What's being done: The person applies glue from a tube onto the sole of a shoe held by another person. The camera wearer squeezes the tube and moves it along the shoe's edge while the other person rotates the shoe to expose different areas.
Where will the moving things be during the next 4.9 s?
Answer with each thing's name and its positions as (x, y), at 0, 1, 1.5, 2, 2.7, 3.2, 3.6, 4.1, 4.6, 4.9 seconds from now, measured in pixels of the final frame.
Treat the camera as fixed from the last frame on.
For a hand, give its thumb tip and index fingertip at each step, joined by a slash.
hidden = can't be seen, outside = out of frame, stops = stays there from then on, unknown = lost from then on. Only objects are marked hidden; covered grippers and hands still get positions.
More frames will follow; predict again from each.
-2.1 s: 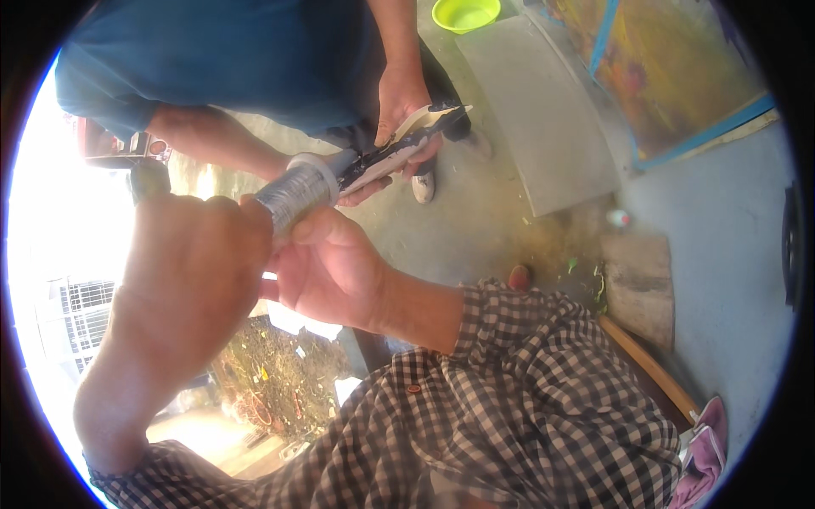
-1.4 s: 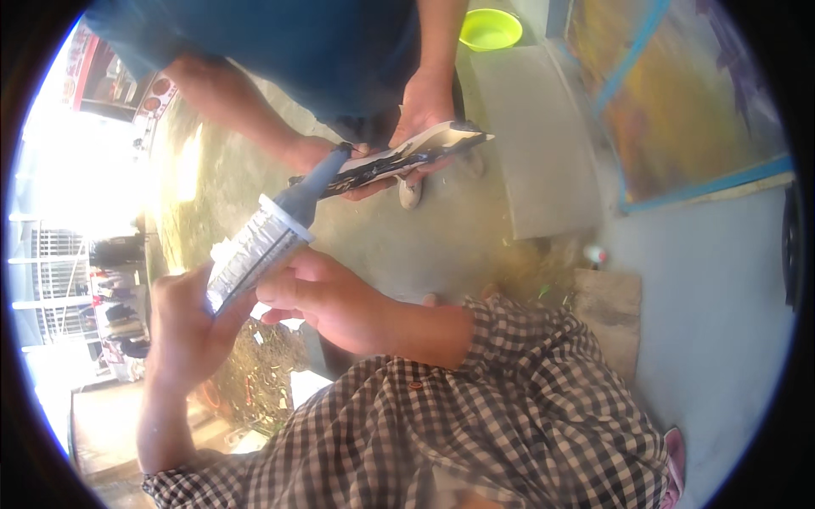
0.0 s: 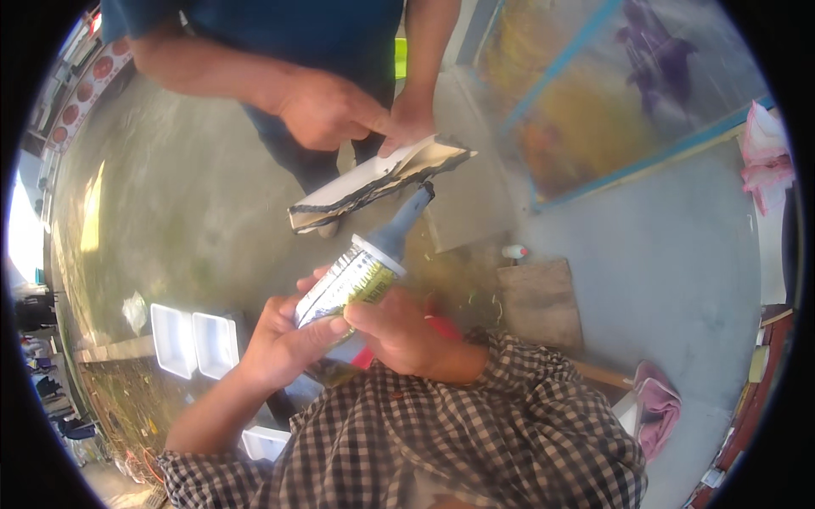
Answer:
glue tube with gray nozzle: (346, 285) (318, 356) (318, 359) (316, 358) (319, 357) (320, 359) stops
left hand: (341, 321)/(348, 313) (322, 389)/(307, 355) (320, 391)/(294, 358) (317, 387)/(298, 364) (321, 385)/(309, 361) (325, 385)/(311, 362) (326, 393)/(314, 368) (329, 398)/(315, 370) (323, 401)/(302, 375) (318, 401)/(302, 381)
right hand: (345, 305)/(320, 276) (306, 377)/(267, 359) (311, 383)/(270, 366) (305, 369)/(264, 363) (308, 365)/(267, 356) (311, 369)/(271, 363) (313, 371)/(271, 366) (310, 379)/(274, 377) stops

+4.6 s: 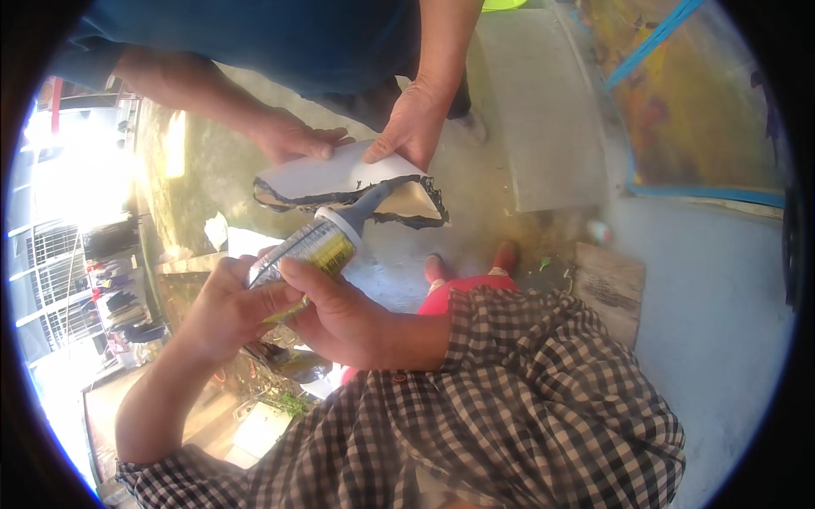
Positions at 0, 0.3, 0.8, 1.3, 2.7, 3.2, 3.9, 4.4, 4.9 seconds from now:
glue tube with gray nozzle: (304, 255) (304, 253) (300, 252) (294, 256) (267, 253) (255, 249) (254, 239) (256, 226) (257, 210)
left hand: (298, 291)/(296, 266) (293, 288)/(293, 271) (292, 286)/(290, 271) (289, 298)/(277, 274) (251, 300)/(253, 282) (238, 302)/(240, 289) (234, 286)/(232, 289) (230, 265)/(225, 266) (229, 248)/(223, 245)
right hand: (287, 263)/(262, 260) (287, 260)/(257, 256) (285, 258)/(255, 255) (282, 263)/(248, 260) (248, 264)/(219, 268) unknown

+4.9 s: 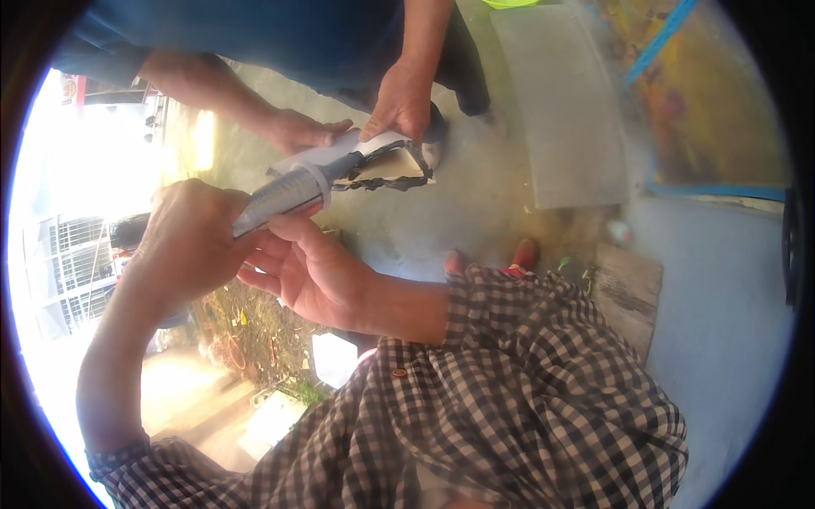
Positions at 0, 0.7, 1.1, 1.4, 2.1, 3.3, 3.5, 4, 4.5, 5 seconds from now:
glue tube with gray nozzle: (280, 199) (292, 184) (307, 172) (314, 168) (317, 160) (305, 165) (310, 195) (322, 171) (329, 175) (339, 148)
left hand: (252, 234)/(247, 231) (264, 219)/(260, 214) (278, 210)/(276, 201) (286, 206)/(286, 200) (291, 192)/(294, 184) (285, 200)/(279, 196) (296, 231)/(291, 220) (305, 208)/(306, 195) (310, 212)/(312, 195) (311, 180)/(307, 167)
right hand: (271, 217)/(251, 222) (280, 203)/(260, 210) (299, 189)/(275, 199) (307, 185)/(283, 195) (313, 172)/(287, 188) (298, 186)/(277, 191) (304, 219)/(285, 217) (319, 194)/(298, 197) (326, 193)/(303, 199) (338, 165)/(303, 165)

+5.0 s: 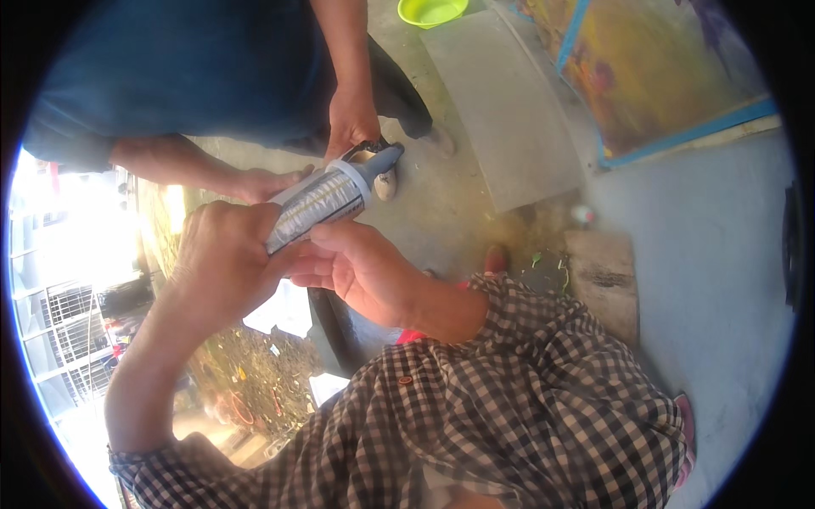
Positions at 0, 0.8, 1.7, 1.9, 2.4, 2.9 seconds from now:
glue tube with gray nozzle: (313, 209) (305, 229) (296, 219) (298, 231) (350, 281) (392, 308)
left hand: (294, 244)/(287, 232) (281, 267)/(280, 261) (290, 264)/(292, 251) (296, 275)/(295, 268) (359, 314)/(356, 308) (396, 345)/(386, 321)
right hand: (316, 226)/(283, 230) (307, 235)/(271, 251) (305, 220)/(282, 252) (302, 236)/(287, 260) (348, 295)/(348, 295) (393, 344)/(378, 283)

